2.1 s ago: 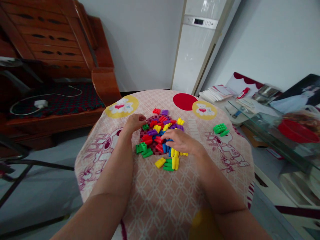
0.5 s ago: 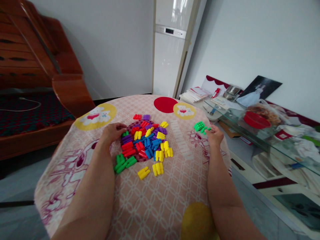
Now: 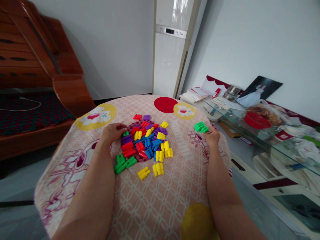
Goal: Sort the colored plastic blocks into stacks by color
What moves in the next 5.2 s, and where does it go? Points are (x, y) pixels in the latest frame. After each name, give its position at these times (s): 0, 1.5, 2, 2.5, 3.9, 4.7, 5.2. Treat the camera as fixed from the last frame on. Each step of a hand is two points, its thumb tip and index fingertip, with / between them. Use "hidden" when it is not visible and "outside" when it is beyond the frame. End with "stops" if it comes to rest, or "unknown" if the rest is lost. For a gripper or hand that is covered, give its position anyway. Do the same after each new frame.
green plastic block: (119, 168) (185, 128) (200, 135) hidden hidden hidden hidden
green plastic block: (130, 162) (130, 162) (130, 162) (130, 162) (137, 166) (206, 133) (205, 132)
right hand: (202, 132)/(206, 127) (183, 130)/(183, 130) (202, 133)/(201, 132) unknown

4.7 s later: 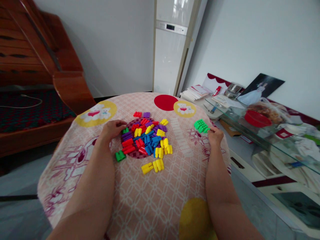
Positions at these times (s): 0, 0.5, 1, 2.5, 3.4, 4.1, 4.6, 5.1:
green plastic block: (120, 156) (120, 156) (120, 156) (140, 167) (151, 143) (196, 125) hidden hidden
green plastic block: (126, 130) (126, 130) (126, 130) (126, 130) (126, 130) (126, 130) (131, 127) (138, 123)
left hand: (125, 126)/(127, 125) (125, 127)/(126, 125) (124, 126)/(127, 125) (125, 126)/(126, 125) (125, 126)/(126, 125) (125, 127)/(127, 125) (129, 131)/(130, 129) (139, 123)/(139, 120)
right hand: (209, 131)/(207, 128) (210, 132)/(208, 128) (169, 132)/(165, 130) (135, 174)/(138, 169) (152, 146)/(151, 144) (197, 124)/(197, 125) (177, 128)/(177, 126) (164, 133)/(163, 131)

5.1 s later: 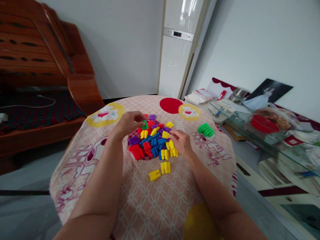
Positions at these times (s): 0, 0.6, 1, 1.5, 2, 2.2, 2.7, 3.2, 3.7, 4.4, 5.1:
green plastic block: (145, 125) (184, 129) (204, 133) (201, 132) hidden hidden hidden hidden hidden hidden hidden
purple plastic block: hidden hidden hidden (134, 141) (134, 141) (142, 125) (166, 134) hidden hidden hidden hidden
yellow plastic block: hidden hidden hidden hidden hidden hidden hidden (144, 134) (144, 134) (143, 136) (137, 134)
left hand: (146, 125)/(146, 122) (168, 127)/(170, 122) (141, 118)/(141, 115) (131, 122)/(132, 120) (137, 139)/(137, 138) (142, 128)/(141, 128) (165, 131)/(166, 131) (137, 123)/(139, 121) (141, 127)/(143, 125) (147, 132)/(148, 125) (135, 128)/(137, 126)
right hand: (170, 136)/(168, 134) (184, 132)/(183, 129) (205, 132)/(205, 132) (204, 131)/(205, 130) (197, 131)/(196, 132) (192, 130)/(191, 131) (170, 137)/(167, 132) (159, 151)/(157, 142) (170, 143)/(170, 139) (168, 144)/(165, 139) (170, 139)/(166, 136)

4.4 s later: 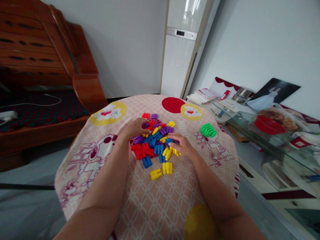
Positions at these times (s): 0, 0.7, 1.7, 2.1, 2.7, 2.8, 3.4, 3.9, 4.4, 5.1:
yellow plastic block: hidden (164, 139) (188, 124) (185, 125) (185, 126) (185, 126) (185, 126) (185, 126) hidden hidden
yellow plastic block: (145, 135) (139, 133) stops
left hand: (148, 131)/(149, 124) (137, 126)/(139, 125) stops
right hand: (169, 143)/(166, 138) (172, 138)/(168, 136) (189, 127)/(188, 121) (183, 126)/(183, 120) (172, 134)/(165, 129) (171, 136)/(166, 131) (170, 131)/(174, 132) (168, 130)/(171, 132) (186, 129)/(183, 125) (167, 137)/(167, 135)

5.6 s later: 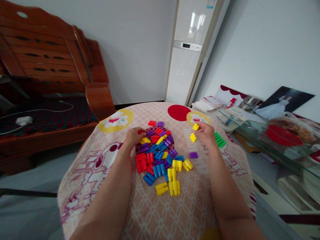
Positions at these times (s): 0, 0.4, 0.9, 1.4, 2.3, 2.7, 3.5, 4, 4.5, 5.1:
yellow plastic block: (195, 127) (198, 134) (195, 138) (193, 137) hidden hidden hidden hidden hidden hidden
yellow plastic block: (193, 138) (193, 138) (193, 138) (193, 138) (193, 138) (185, 141) (178, 148) stops
yellow plastic block: (145, 141) (145, 141) (145, 141) (145, 141) (150, 143) (150, 141) (149, 137) (170, 136) (192, 132) (191, 135)
left hand: (144, 134)/(146, 132) (144, 134)/(146, 132) (144, 134)/(146, 132) (144, 134)/(145, 132) (153, 136)/(154, 136) (154, 140)/(156, 139) (152, 138)/(150, 134) (173, 131)/(170, 133) (170, 149)/(173, 151) (176, 166)/(177, 164)
right hand: (193, 131)/(193, 124) (202, 131)/(199, 127) (195, 133)/(195, 137) (195, 132)/(194, 135) (190, 133)/(188, 132) (186, 137)/(186, 140) (177, 139)/(175, 139) (173, 139)/(170, 134) (194, 131)/(194, 132) (193, 135)/(193, 136)

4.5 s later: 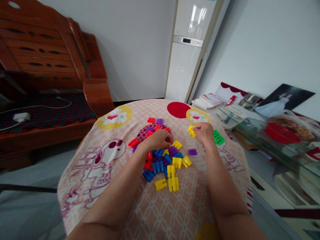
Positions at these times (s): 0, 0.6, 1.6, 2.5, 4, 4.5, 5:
yellow plastic block: (177, 162) (179, 163) (175, 130) (188, 134) hidden hidden hidden
yellow plastic block: (186, 161) (186, 161) (186, 161) (186, 161) (186, 130) (186, 135) hidden
left hand: (169, 146)/(172, 148) (175, 162)/(176, 161) (174, 131)/(170, 131) (172, 134)/(173, 135) (175, 134)/(177, 131) (169, 134)/(171, 133) (167, 133)/(170, 131)
right hand: (193, 128)/(193, 129) (192, 133)/(192, 133) (179, 130)/(180, 136) (190, 132)/(192, 134) (186, 131)/(188, 134) (188, 135)/(189, 136) (177, 142)/(174, 141)

